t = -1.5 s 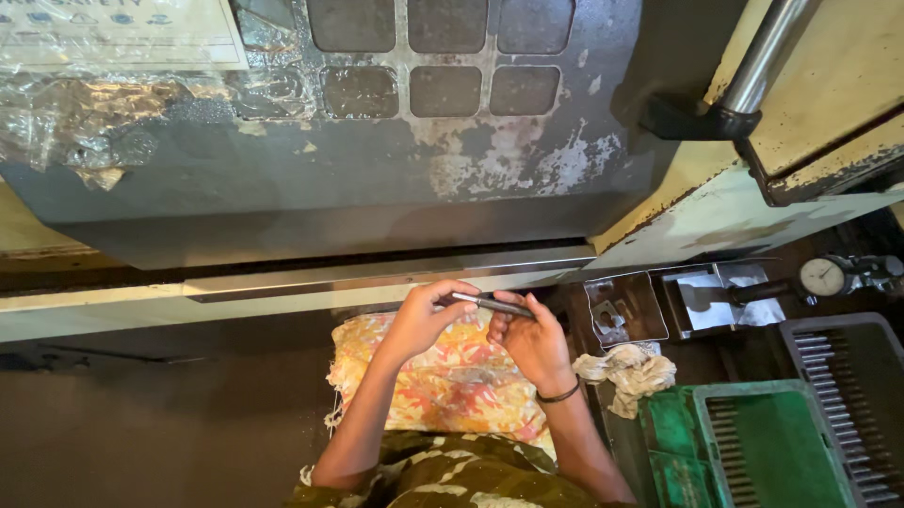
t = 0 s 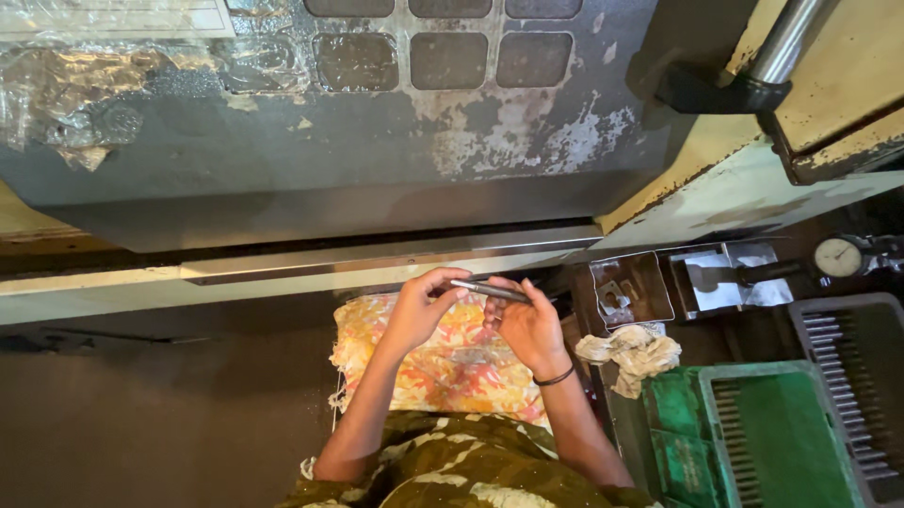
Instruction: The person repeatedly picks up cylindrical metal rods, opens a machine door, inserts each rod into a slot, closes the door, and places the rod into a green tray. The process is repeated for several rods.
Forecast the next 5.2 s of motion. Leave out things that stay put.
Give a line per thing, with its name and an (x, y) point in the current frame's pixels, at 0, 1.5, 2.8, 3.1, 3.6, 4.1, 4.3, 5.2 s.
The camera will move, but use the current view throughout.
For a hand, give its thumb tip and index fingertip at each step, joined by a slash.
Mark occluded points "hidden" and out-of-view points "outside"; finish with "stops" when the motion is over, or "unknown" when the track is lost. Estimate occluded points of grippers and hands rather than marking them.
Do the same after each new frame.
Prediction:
steel rod with machined tip: (490, 291) (489, 290) (450, 286) (477, 288) (487, 295) (501, 299) (501, 299) (493, 292)
left hand: (463, 294)/(467, 277) (457, 290)/(462, 275) (404, 284)/(415, 272) (423, 282)/(425, 273) (453, 300)/(459, 283) (467, 299)/(470, 285) (465, 303)/(469, 285) (460, 293)/(462, 276)
right hand: (527, 282)/(494, 283) (527, 281)/(497, 285) (493, 273)/(452, 277) (524, 278)/(482, 279) (531, 287)/(494, 286) (543, 298)/(508, 290) (542, 294)/(507, 287) (533, 285)/(496, 281)

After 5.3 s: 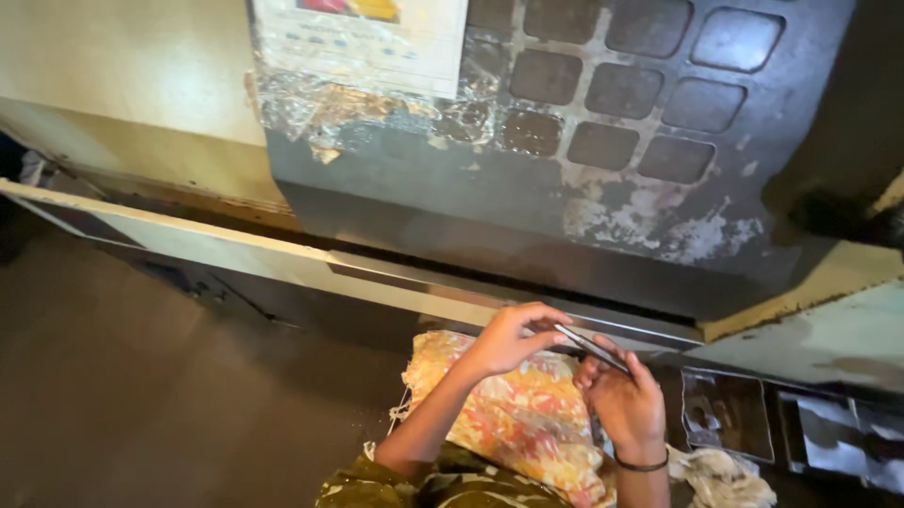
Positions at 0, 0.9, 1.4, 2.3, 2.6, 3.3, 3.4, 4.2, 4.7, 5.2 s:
steel rod with machined tip: (593, 349) (626, 357) (642, 364) (751, 390) (845, 389) outside outside (669, 288) (549, 197) (479, 119)
grey sliding machine door with handle: (602, 145) (602, 145) (602, 145) (602, 145) (602, 145) (609, 147) (606, 150) (338, 123) (209, 98) (179, 98)
left hand: (561, 339)/(567, 322) (569, 320)/(575, 321) (593, 352)/(598, 342) (670, 353)/(672, 346) (802, 300)/(821, 235) outside outside (599, 143)/(584, 123) (398, 104)/(355, 64) (373, 89)/(335, 62)
right hand: (634, 354)/(597, 340) (652, 366)/(617, 353) (660, 374)/(626, 360) (742, 406)/(707, 381) (815, 417)/(782, 376) (903, 399)/(858, 345) outside/(876, 335) (706, 276)/(656, 254) (567, 190)/(549, 186) (488, 98)/(479, 107)

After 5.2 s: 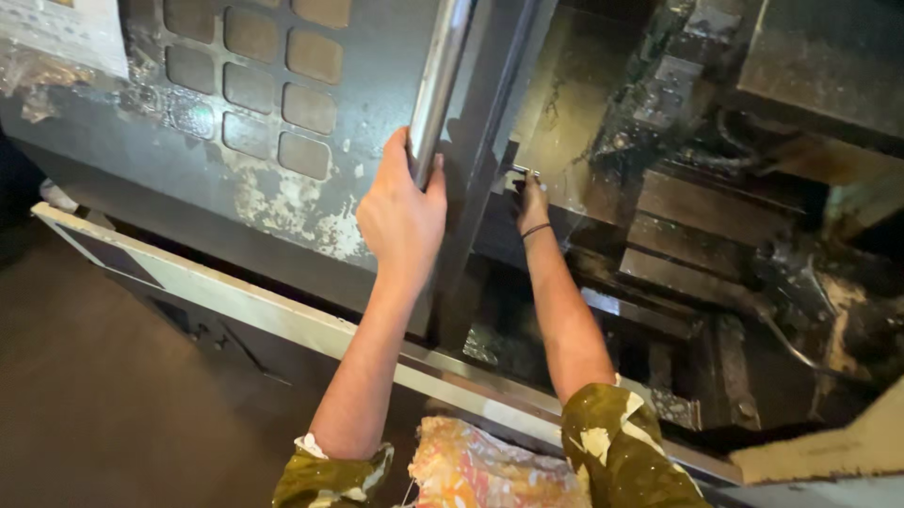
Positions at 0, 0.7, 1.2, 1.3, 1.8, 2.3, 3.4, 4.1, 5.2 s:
steel rod with machined tip: (520, 188) (526, 174) (531, 169) (528, 171) (528, 172) (522, 168) (543, 183) hidden hidden
steel rod with machined tip: (524, 171) (546, 181) (534, 179) (525, 184) (542, 187) (538, 189) (655, 274) outside outside
grey sliding machine door with handle: (247, 134) (238, 136) (240, 134) (239, 136) (245, 136) (240, 133) (271, 132) (419, 206) (631, 234)
left hand: (437, 157)/(405, 128) (431, 157)/(399, 125) (432, 159)/(400, 125) (431, 156)/(401, 125) (434, 160)/(404, 128) (430, 156)/(396, 123) (448, 162)/(432, 158) (688, 258)/(657, 248) outside
right hand: (530, 168)/(520, 175) (567, 171)/(542, 168) (550, 158)/(526, 169) (540, 158)/(525, 188) (563, 175)/(546, 180) (553, 178)/(535, 168) (651, 253)/(642, 250) outside outside

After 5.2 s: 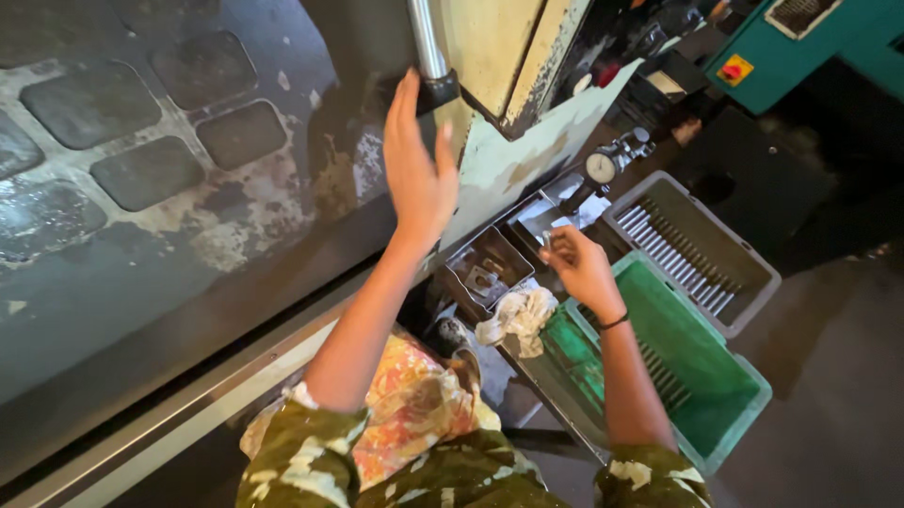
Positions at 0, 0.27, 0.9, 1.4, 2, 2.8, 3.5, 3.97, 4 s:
steel rod with machined tip: (557, 250) (551, 251) (521, 287) (557, 236) (562, 215) (563, 204) stops
left hand: (446, 123)/(406, 78) (449, 240)/(445, 230) (435, 323)/(442, 322) (435, 325)/(440, 325) (431, 326)/(436, 326) (482, 285)/(480, 275) (498, 284)/(497, 268) stops
right hand: (542, 254)/(549, 239) (547, 254)/(562, 250) (507, 300)/(509, 284) (537, 242)/(547, 234) (548, 224)/(562, 213) (548, 213)/(564, 203) stops

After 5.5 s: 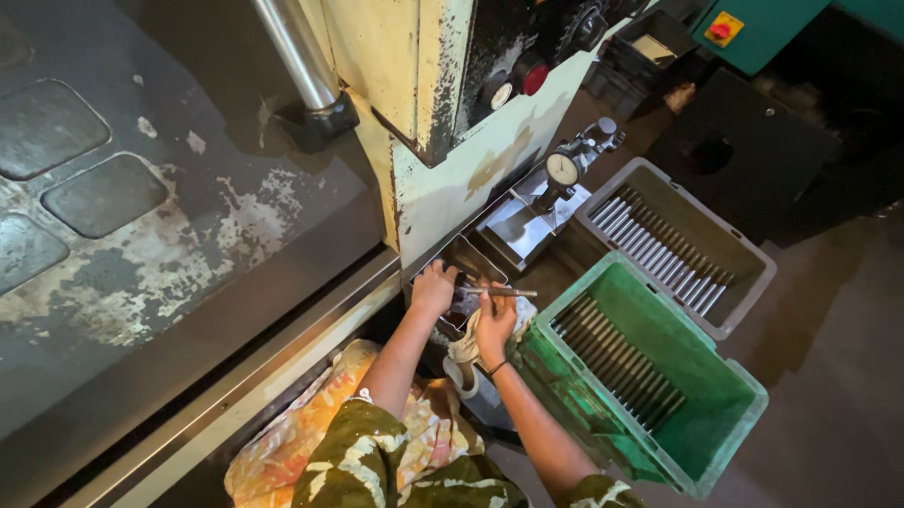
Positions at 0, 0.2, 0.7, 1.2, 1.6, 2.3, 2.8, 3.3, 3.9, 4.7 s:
steel rod with machined tip: (499, 291) (498, 291) (506, 303) (392, 366) (340, 422) (332, 435) (371, 419) (416, 369) (509, 332) (513, 334)
small metal snap gauge: (455, 279) (456, 278) (434, 294) (333, 402) (294, 445) (314, 445) (350, 431) (387, 380) (460, 293) (469, 306)
left hand: (447, 295)/(452, 273) (450, 281)/(453, 270) (442, 300)/(431, 292) (311, 383)/(333, 386) (271, 416)/(298, 430) (292, 417)/(318, 430) (331, 402)/(353, 412) (369, 367)/(378, 372) (456, 293)/(453, 295) (465, 267)/(473, 255)
right hand: (484, 293)/(495, 283) (484, 294)/(494, 283) (494, 302)/(502, 290) (386, 368)/(383, 354) (358, 420)/(340, 411) (367, 425)/(346, 422) (371, 437)/(361, 426) (416, 386)/(418, 386) (507, 345)/(500, 352) (514, 345)/(505, 352)

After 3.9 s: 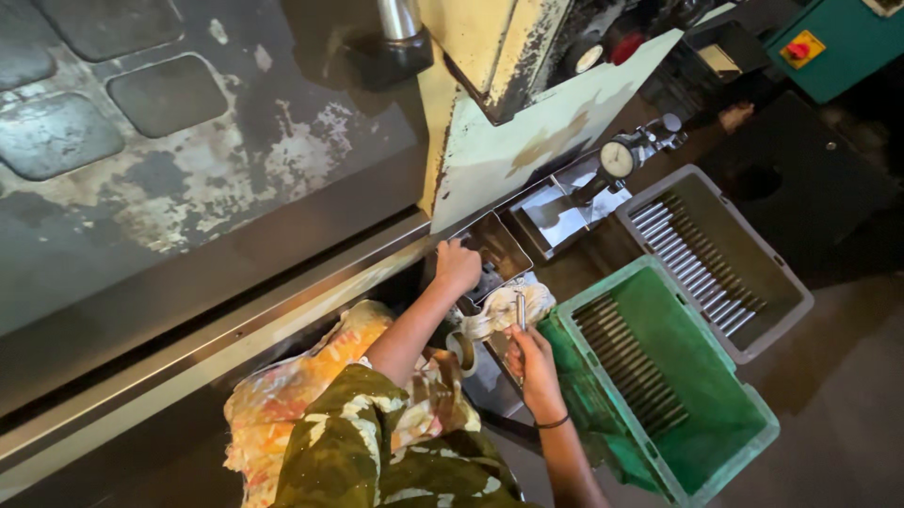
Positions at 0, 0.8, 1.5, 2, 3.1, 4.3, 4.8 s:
steel rod with machined tip: (521, 316) (525, 319) (521, 310) (523, 313) (521, 313) (253, 424) (268, 419)
left hand: (473, 268)/(470, 269) (487, 244)/(497, 234) (484, 245)/(492, 232) (483, 236)/(490, 230) (494, 254)/(492, 250) (230, 389)/(240, 411) (245, 386)/(262, 405)
right hand: (517, 329)/(508, 334) (524, 330)/(513, 335) (520, 323)/(507, 329) (521, 322)/(509, 328) (522, 320)/(509, 325) (265, 432)/(258, 417) (283, 419)/(286, 412)

